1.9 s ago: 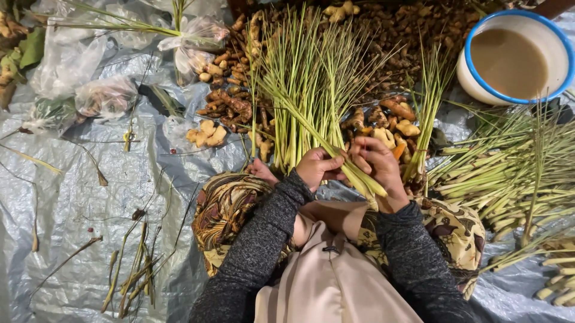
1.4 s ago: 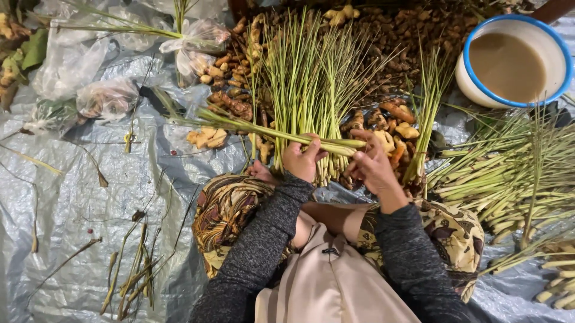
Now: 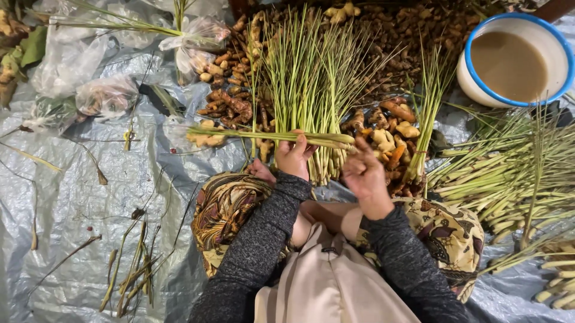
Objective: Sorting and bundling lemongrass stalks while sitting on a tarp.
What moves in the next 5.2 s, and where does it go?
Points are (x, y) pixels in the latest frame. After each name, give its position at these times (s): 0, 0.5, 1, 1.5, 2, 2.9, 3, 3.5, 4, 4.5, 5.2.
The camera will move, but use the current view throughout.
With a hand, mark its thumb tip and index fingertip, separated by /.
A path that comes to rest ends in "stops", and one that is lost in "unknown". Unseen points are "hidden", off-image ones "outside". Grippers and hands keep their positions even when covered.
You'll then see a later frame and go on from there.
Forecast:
small bundle of lemongrass stalks: (274, 136) (279, 142) (293, 145) (281, 143) (270, 133) (276, 137) (277, 134) (290, 130) (328, 128) (298, 108) (327, 105)
left hand: (301, 134)/(299, 133) (310, 140)/(310, 137) (340, 154)/(337, 146) (301, 136)/(299, 134) (318, 139)/(317, 141) (309, 137)/(307, 137) (315, 137)/(312, 137) (335, 147)/(333, 148) (344, 168)/(334, 166) (338, 152)/(333, 148) (350, 160)/(337, 126)
right hand: (358, 155)/(362, 142) (344, 160)/(351, 150) (318, 178)/(316, 170) (333, 167)/(335, 152) (370, 152)/(382, 119) (358, 149)/(354, 151) (366, 150)/(360, 144) (354, 152)/(355, 143) (361, 159)/(364, 143) (337, 172)/(333, 161) (327, 172)/(330, 168)

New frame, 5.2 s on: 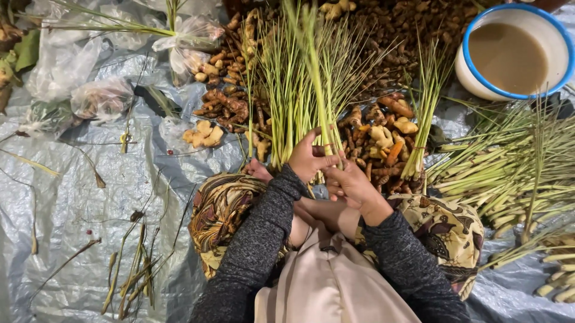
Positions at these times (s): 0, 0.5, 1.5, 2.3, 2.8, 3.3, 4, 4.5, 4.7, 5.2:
small bundle of lemongrass stalks: (320, 103) (314, 110) (429, 104) (423, 118) stops
small bundle of lemongrass stalks: hidden hidden hidden hidden (315, 111) (309, 109) (310, 91) (323, 101) (314, 101) (303, 105)
left hand: (346, 158)/(332, 124) (335, 148)/(327, 129) (303, 139)/(301, 133) (303, 158)/(296, 160) (318, 143)/(314, 137) (317, 152)/(317, 148) (304, 132)/(312, 133) (323, 140)/(322, 139) (322, 139)/(327, 137) (317, 137)/(322, 138)
right hand: (323, 170)/(326, 167) (338, 152)/(333, 171) (407, 150)/(419, 143) (333, 157)/(340, 150) (340, 155)/(336, 156) (332, 166)/(323, 161) (332, 148)/(329, 143) (328, 152)/(331, 145) (331, 151)/(330, 146) (320, 157)/(319, 155)

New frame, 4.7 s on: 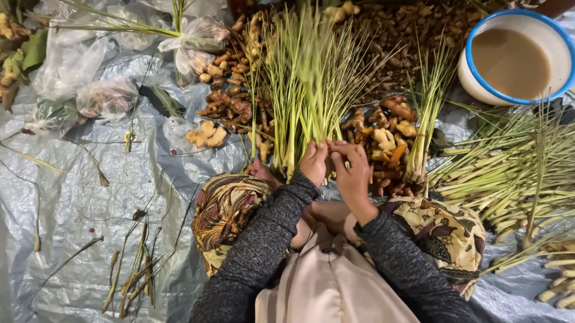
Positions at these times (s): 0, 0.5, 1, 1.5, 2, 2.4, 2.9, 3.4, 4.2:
small bundle of lemongrass stalks: (317, 103) (306, 106) (293, 110) (276, 119) (297, 116) (272, 132) (270, 132) (288, 127) (298, 131)
left hand: (325, 140)/(330, 138) (319, 139)/(325, 139) (312, 134)/(315, 128) (289, 129)/(298, 130) (334, 148)/(333, 149) (322, 145)/(321, 143) (308, 133)/(306, 133) (325, 148)/(322, 146) (334, 156)/(332, 153)
right hand: (334, 153)/(332, 148) (322, 158)/(321, 156) (321, 158)/(321, 163) (357, 147)/(322, 149) (351, 149)/(345, 157) (374, 138)/(370, 148) (368, 168)/(371, 172) (369, 162)/(371, 158) (371, 157)/(372, 155)

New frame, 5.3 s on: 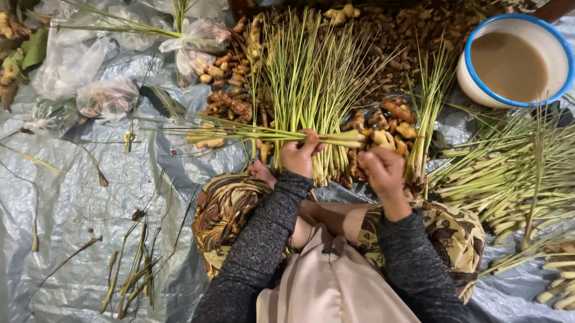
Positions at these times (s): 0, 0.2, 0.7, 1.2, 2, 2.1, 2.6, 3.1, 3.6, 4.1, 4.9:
small bundle of lemongrass stalks: (274, 135) (274, 140) (282, 137) (277, 137) (302, 119) (305, 121) (324, 112) (324, 113) (433, 114) (430, 117) (430, 117)
left hand: (315, 136)/(314, 138) (311, 139)/(309, 141) (330, 142)/(328, 144) (310, 139)/(308, 141) (337, 161)/(334, 159) (336, 158)/(332, 155) (340, 151)/(331, 158) (340, 149)/(332, 156) (318, 140)/(318, 139) (302, 133)/(302, 135) (319, 156)/(317, 158)
right hand: (363, 155)/(360, 163) (318, 180)/(318, 177) (390, 144)/(397, 114) (352, 155)/(356, 148) (355, 156)/(361, 129) (354, 157)/(356, 135) (330, 173)/(331, 154) (333, 173)/(336, 171) (420, 153)/(427, 153) (360, 148)/(362, 140) (371, 145)/(365, 144)

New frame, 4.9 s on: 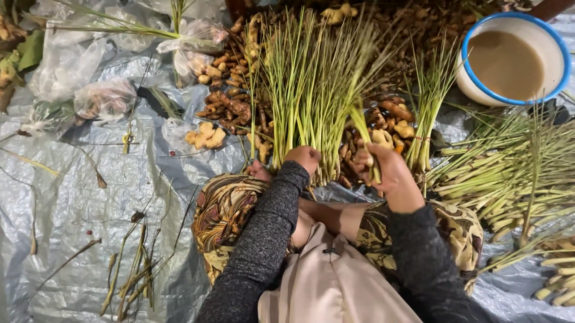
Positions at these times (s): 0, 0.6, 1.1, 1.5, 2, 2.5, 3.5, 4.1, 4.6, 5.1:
small bundle of lemongrass stalks: (358, 115) (333, 119) (327, 121) (314, 112) (313, 110) (284, 120) (312, 127) (294, 110) (264, 122) (293, 126)
left hand: (318, 156)/(316, 158) (340, 144)/(341, 150) (334, 150)/(337, 144) (333, 148)/(335, 138) (344, 153)/(346, 149) (318, 140)/(319, 144) (324, 153)/(317, 154) (334, 149)/(334, 142) (300, 133)/(302, 131) (323, 146)/(323, 143)
right hand: (370, 144)/(363, 143) (341, 166)/(335, 172) (346, 159)/(336, 162) (341, 157)/(334, 161) (360, 146)/(359, 150) (347, 146)/(341, 148) (334, 158)/(339, 149) (336, 180)/(337, 177) (354, 176)/(355, 172) (352, 157)/(354, 160)

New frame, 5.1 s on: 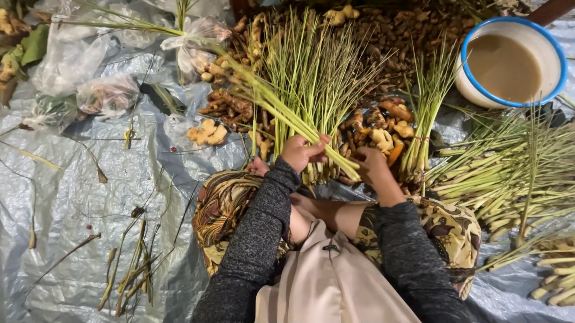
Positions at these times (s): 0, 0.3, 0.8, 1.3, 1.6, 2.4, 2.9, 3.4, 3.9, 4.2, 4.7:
small bundle of lemongrass stalks: (295, 121) (291, 122) (295, 131) (297, 129) (292, 129) (271, 124) (308, 128) (309, 128) (280, 130) (268, 137) (285, 131)
left hand: (324, 142)/(324, 139) (325, 140)/(325, 136) (340, 148)/(338, 144) (344, 151)/(340, 146) (338, 146)/(336, 143) (306, 126)/(307, 127) (345, 160)/(342, 157) (348, 161)/(345, 156) (322, 137)/(319, 136) (311, 136)/(309, 134) (330, 144)/(329, 141)
right hand: (353, 153)/(354, 156) (375, 139)/(375, 142) (393, 139)/(385, 144) (383, 134)/(383, 132) (363, 146)/(363, 143) (381, 138)/(384, 143) (347, 153)/(350, 155) (348, 158)/(351, 159) (395, 142)/(377, 147) (328, 161)/(327, 146) (373, 144)/(382, 121)

